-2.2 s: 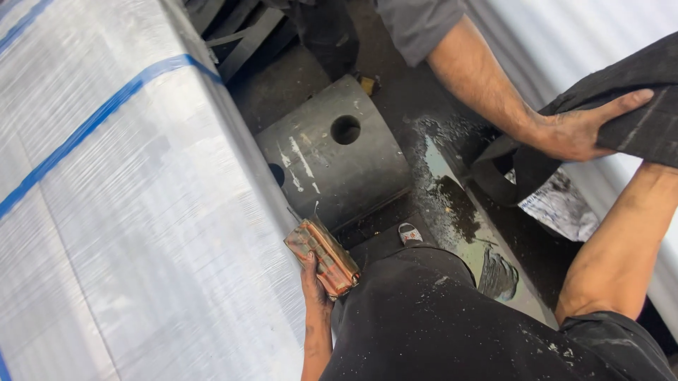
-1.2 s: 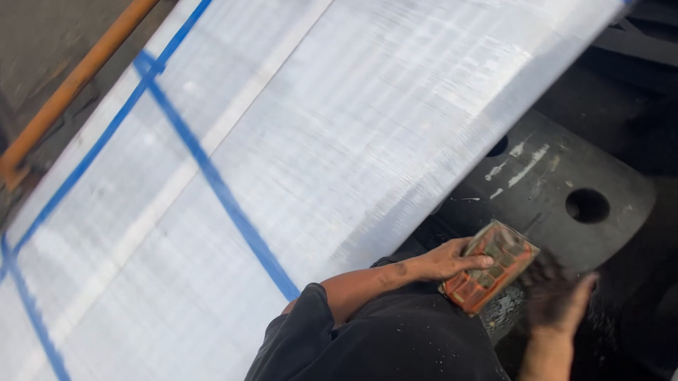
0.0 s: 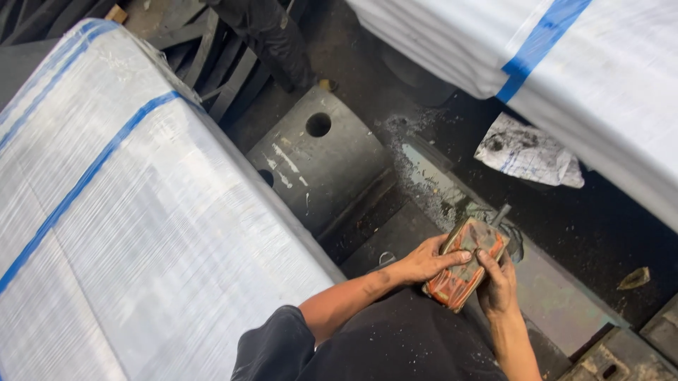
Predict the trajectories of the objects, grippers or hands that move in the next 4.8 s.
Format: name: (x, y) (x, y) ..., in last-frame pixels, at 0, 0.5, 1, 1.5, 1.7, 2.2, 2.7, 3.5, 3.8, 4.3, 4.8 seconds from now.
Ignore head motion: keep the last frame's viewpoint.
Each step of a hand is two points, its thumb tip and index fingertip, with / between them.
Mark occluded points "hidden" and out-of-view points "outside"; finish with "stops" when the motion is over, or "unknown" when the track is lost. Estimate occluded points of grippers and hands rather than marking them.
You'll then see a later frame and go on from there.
orange remote control with antenna: (466, 264) (492, 279) (511, 303) (497, 300) (481, 298) (423, 287) (435, 294) (441, 303) (441, 304) (430, 298) (429, 300)
left hand: (468, 257)/(469, 246) (503, 273)/(499, 262) (528, 300)/(518, 286) (509, 296)/(507, 283) (487, 293)/(487, 283) (423, 281)/(430, 269) (433, 290)/(441, 278) (441, 298)/(448, 286) (441, 298)/(448, 288) (435, 291)/(440, 285) (434, 292)/(440, 286)
right hand: (482, 253)/(486, 233) (510, 269)/(508, 251) (534, 296)/(529, 276) (520, 294)/(522, 278) (500, 293)/(504, 278) (439, 277)/(447, 263) (448, 289)/(457, 271) (459, 297)/(466, 285) (458, 296)/(465, 285) (450, 289)/(456, 279) (449, 289)/(454, 278)

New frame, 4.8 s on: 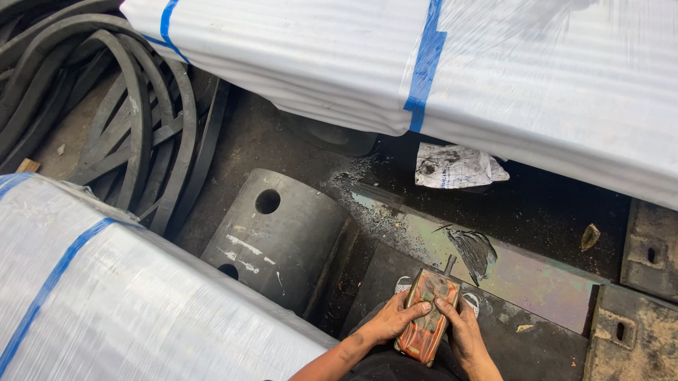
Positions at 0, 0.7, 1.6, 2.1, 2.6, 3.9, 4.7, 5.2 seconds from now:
orange remote control with antenna: (428, 316) (427, 316) (426, 315) (423, 313) (420, 310) (437, 313) (444, 315) (448, 315)
left hand: (428, 305)/(431, 299) (427, 304)/(429, 298) (425, 305)/(427, 298) (421, 304)/(424, 295) (417, 302)/(419, 293) (432, 315)/(430, 297) (441, 326)/(435, 294) (443, 330)/(438, 295)
right hand: (440, 298)/(440, 287) (441, 298)/(440, 287) (436, 299)/(437, 288) (434, 297)/(432, 286) (429, 294)/(427, 283) (446, 297)/(445, 284) (465, 290)/(448, 283) (463, 283)/(453, 283)

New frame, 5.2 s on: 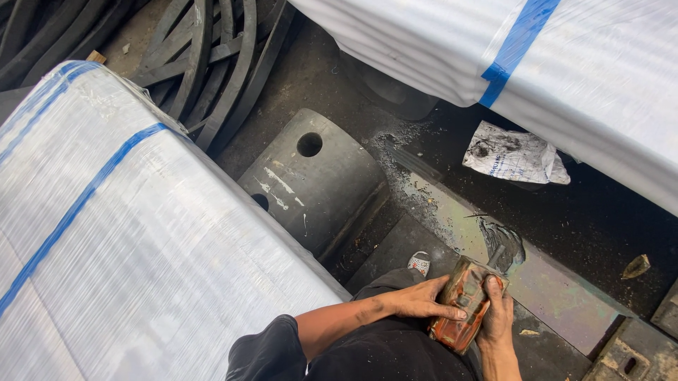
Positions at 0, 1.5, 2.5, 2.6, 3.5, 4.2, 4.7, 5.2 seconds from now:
right hand: (492, 279)/(480, 276) (493, 281)/(482, 275) (491, 281)/(478, 275) (491, 280)/(478, 275) (492, 283)/(477, 277) (498, 288)/(480, 277) (495, 292)/(483, 283) (493, 293)/(480, 285)

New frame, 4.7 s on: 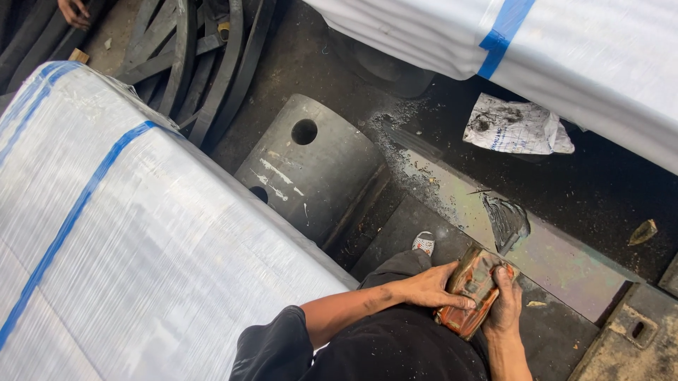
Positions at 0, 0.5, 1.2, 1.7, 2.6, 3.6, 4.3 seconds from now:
orange remote control with antenna: (476, 291) (475, 293) (476, 295) (473, 289) (479, 298) (492, 294) outside
left hand: (470, 308)/(467, 271) (468, 309)/(467, 274) (469, 308)/(469, 275) (467, 304)/(464, 271) (473, 313)/(473, 277) (476, 302)/(473, 285) (468, 299)/(456, 297)
right hand: (502, 270)/(489, 261) (500, 271)/(486, 263) (502, 272)/(490, 264) (499, 268)/(487, 260) (509, 280)/(495, 269) (520, 272)/(508, 264) outside

